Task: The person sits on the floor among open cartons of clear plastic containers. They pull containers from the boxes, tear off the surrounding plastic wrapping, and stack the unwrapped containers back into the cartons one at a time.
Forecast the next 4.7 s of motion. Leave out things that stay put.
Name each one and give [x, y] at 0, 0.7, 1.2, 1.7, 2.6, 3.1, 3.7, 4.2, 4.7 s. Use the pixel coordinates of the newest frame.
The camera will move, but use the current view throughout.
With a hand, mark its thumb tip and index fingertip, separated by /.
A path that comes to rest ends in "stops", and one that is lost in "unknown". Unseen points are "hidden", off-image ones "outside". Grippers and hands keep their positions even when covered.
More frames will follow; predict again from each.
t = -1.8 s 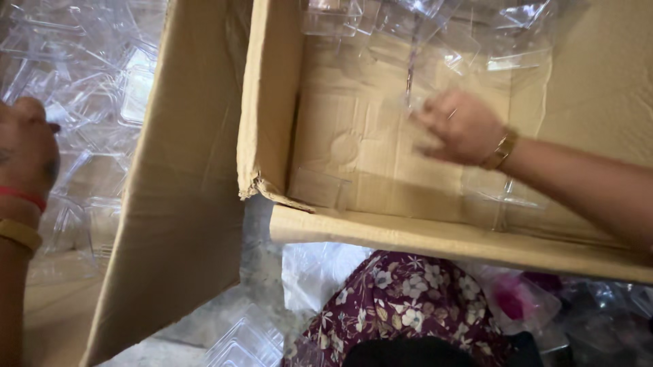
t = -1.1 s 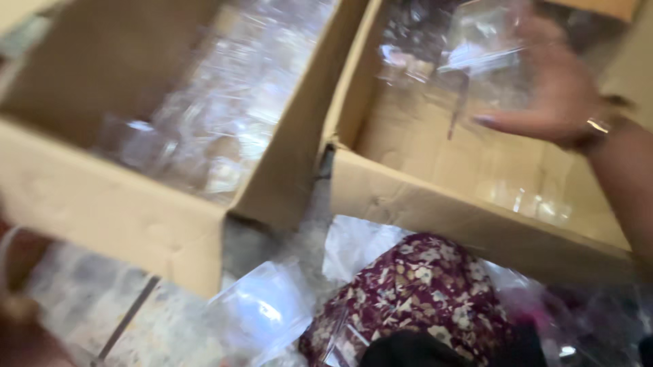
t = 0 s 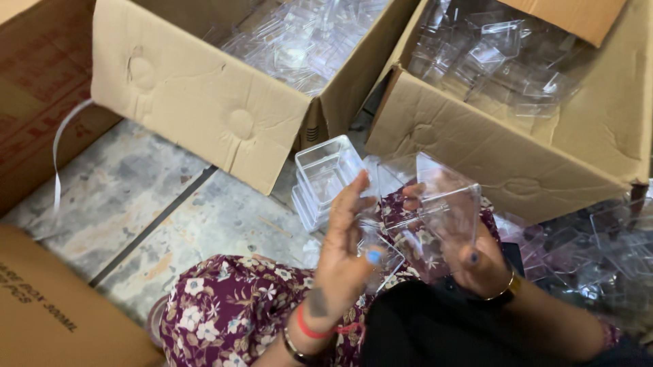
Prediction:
clear square plastic container: [441, 214] [397, 224] [395, 210] [324, 158] [332, 150] [319, 158] [322, 152] stops
clear square plastic container: [330, 168] [330, 168] [330, 168] [332, 168] [334, 167] [322, 182] [321, 172] stops
clear square plastic container: hidden hidden hidden hidden [330, 184] [327, 202] [325, 187] hidden hidden
left hand: [380, 247]/[357, 169] [405, 268]/[369, 183] [380, 221]/[358, 171] [336, 186]/[311, 157] [279, 189]/[299, 189] [275, 198]/[304, 192] [268, 219]/[262, 213] [314, 243]/[315, 242] [368, 240]/[351, 224]
right hand: [470, 251]/[435, 174] [439, 263]/[415, 189] [424, 229]/[431, 155] [379, 117]/[362, 117] [348, 153]/[316, 157] [337, 181]/[321, 176] [356, 179]/[350, 182] [368, 246]/[364, 233] [350, 241]/[340, 217]

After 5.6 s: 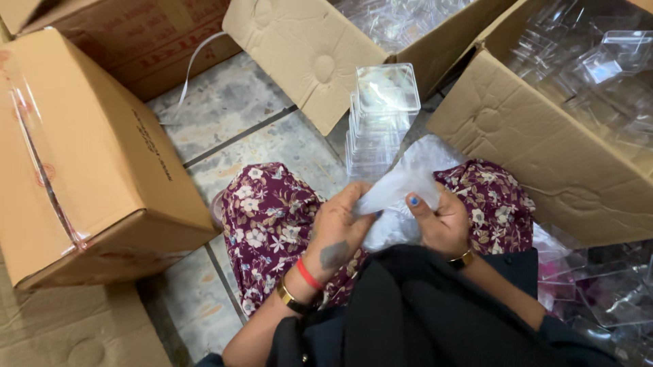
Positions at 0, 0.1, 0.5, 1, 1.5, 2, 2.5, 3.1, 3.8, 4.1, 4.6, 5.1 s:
clear square plastic container: [387, 92] [387, 92] [387, 92] [387, 92] [387, 92] [386, 107] [386, 117] hidden hidden [263, 138] [274, 138] [274, 138]
bundle of thin plastic bags: [396, 204] [392, 206] [382, 219] [388, 215] [400, 225] [419, 151] [410, 190] [415, 183] [412, 212] [407, 215] [402, 216] [403, 223]
thin clear plastic bag: hidden hidden hidden hidden [373, 198] [384, 112] [383, 138] [346, 155] [248, 126] [261, 141] [271, 142] [271, 142]
left hand: [380, 215]/[374, 188] [373, 207]/[373, 192] [357, 196]/[358, 196] [358, 202]/[353, 185] [326, 165]/[336, 176] [348, 82]/[348, 75] [359, 105]/[358, 95] [300, 107]/[311, 106] [206, 111]/[215, 102] [277, 138]/[275, 139] [360, 181]/[362, 165] [384, 200]/[381, 200]
right hand: [409, 198]/[402, 189] [404, 203]/[401, 184] [393, 192]/[394, 186] [406, 188]/[405, 185] [446, 199]/[439, 216] [418, 73]/[414, 63] [416, 96]/[407, 94] [443, 144]/[445, 137] [448, 184]/[440, 179] [439, 190]/[430, 185] [425, 194]/[416, 195] [411, 201]/[407, 196]

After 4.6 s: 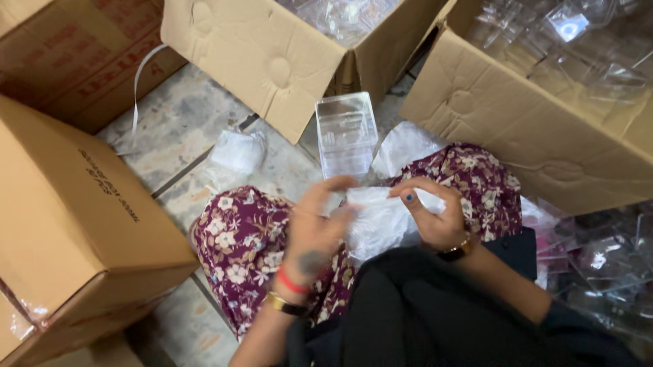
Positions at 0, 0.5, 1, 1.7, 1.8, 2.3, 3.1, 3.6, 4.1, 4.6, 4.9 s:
bundle of thin plastic bags: [384, 219] [385, 228] [378, 239] [354, 190] [358, 187] [362, 206] [371, 221] [383, 211] [372, 201] [391, 219] [385, 208]
thin clear plastic bag: hidden hidden [341, 215] [322, 167] [329, 172] [339, 182] [258, 169] [202, 160] stops
thin clear plastic bag: hidden hidden hidden hidden hidden hidden hidden hidden hidden [355, 185] [361, 169]
clear square plastic container: [345, 122] [345, 122] [345, 122] [339, 147] [339, 149] [336, 161] hidden hidden hidden hidden hidden
left hand: [333, 192]/[333, 174] [362, 208]/[359, 208] [278, 167]/[294, 181] [288, 140]/[291, 118] [292, 143]/[295, 124] [310, 150]/[312, 135] [197, 131]/[196, 129] [354, 181]/[353, 164] [355, 174]/[354, 176] [299, 157]/[303, 161] [316, 149]/[310, 143]
right hand: [404, 193]/[395, 194] [391, 202]/[386, 197] [404, 215]/[399, 213] [358, 138]/[357, 116] [358, 142]/[355, 122] [363, 157]/[358, 141] [378, 196]/[377, 180] [392, 171]/[387, 173] [385, 168]/[383, 166] [406, 183]/[402, 178] [384, 140]/[382, 128]

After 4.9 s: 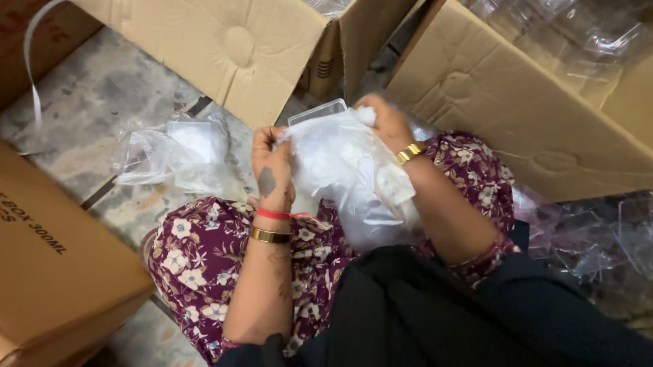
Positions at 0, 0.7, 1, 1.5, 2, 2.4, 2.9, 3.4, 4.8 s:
bundle of thin plastic bags: [367, 199] [359, 208] [364, 199] [372, 205] [360, 209] [359, 211] [365, 216] [349, 218] [359, 201]
thin clear plastic bag: [342, 158] [332, 186] [340, 180] [173, 119] [152, 142] [152, 142] [152, 142] [152, 142] hidden
thin clear plastic bag: hidden hidden hidden hidden hidden hidden [337, 184] [317, 186] [146, 158]
clear square plastic container: [320, 124] [329, 164] [338, 173] hidden hidden hidden hidden hidden hidden
left hand: [288, 135]/[281, 129] [297, 151]/[297, 138] [293, 136]/[297, 133] [108, 125]/[114, 119] [293, 156]/[280, 133] [336, 173]/[333, 170] [293, 155]/[304, 160] [283, 160]/[278, 149] [130, 141]/[123, 125]
right hand: [364, 123]/[362, 108] [364, 150]/[354, 141] [361, 151]/[358, 138] [371, 150]/[368, 148] [371, 155]/[362, 159] [365, 169]/[358, 168] [391, 173]/[383, 192] [338, 143]/[332, 137] [356, 133]/[351, 127]

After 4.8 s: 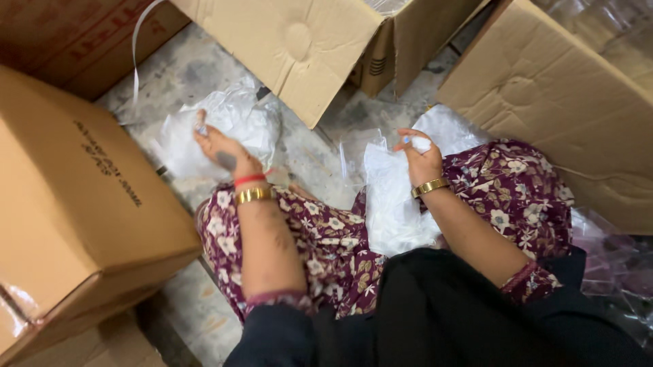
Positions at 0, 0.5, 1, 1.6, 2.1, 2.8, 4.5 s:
thin clear plastic bag: [209, 138] [217, 124] stops
thin clear plastic bag: hidden hidden hidden [363, 162] [360, 167] [363, 168] [191, 176]
clear square plastic container: [359, 155] [359, 155] hidden hidden hidden [364, 160] [181, 175]
left hand: [199, 121]/[196, 107] [215, 119]/[204, 122] [368, 152]/[366, 152] [313, 125]/[326, 132] [335, 138]/[330, 137] [344, 133]/[348, 122] [243, 156]/[221, 163]
right hand: [401, 134]/[397, 127] [414, 128]/[394, 141] [399, 151]/[392, 152] [406, 152]/[400, 156] [383, 141]/[385, 133] [384, 127]/[375, 120] [400, 117]/[374, 134]

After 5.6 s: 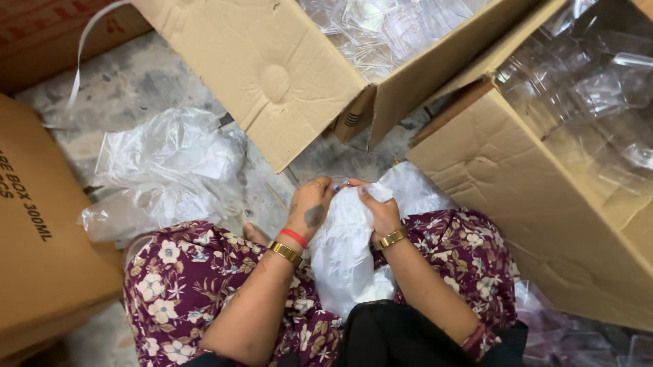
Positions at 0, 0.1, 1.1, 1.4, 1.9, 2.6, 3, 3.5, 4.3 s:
bundle of thin plastic bags: [345, 250] [346, 249] [350, 260] [361, 269] [355, 258] [354, 254] [358, 241] [358, 240] [349, 240]
thin clear plastic bag: hidden hidden [297, 227] [365, 228] [388, 219] [342, 277] [334, 244] [338, 169] [328, 193]
left hand: [336, 186]/[332, 187] [338, 186]/[334, 190] [313, 151]/[320, 162] [321, 148]/[327, 165] [328, 163]/[334, 171] [334, 178]/[330, 184] [333, 180]/[330, 199] [312, 145]/[325, 150] [297, 153]/[303, 149]
right hand: [358, 183]/[349, 176] [353, 187]/[349, 182] [339, 182]/[319, 183] [353, 185]/[326, 191] [380, 186]/[353, 190] [354, 181]/[329, 192] [383, 174]/[359, 183] [379, 161]/[356, 178] [341, 168]/[355, 156]

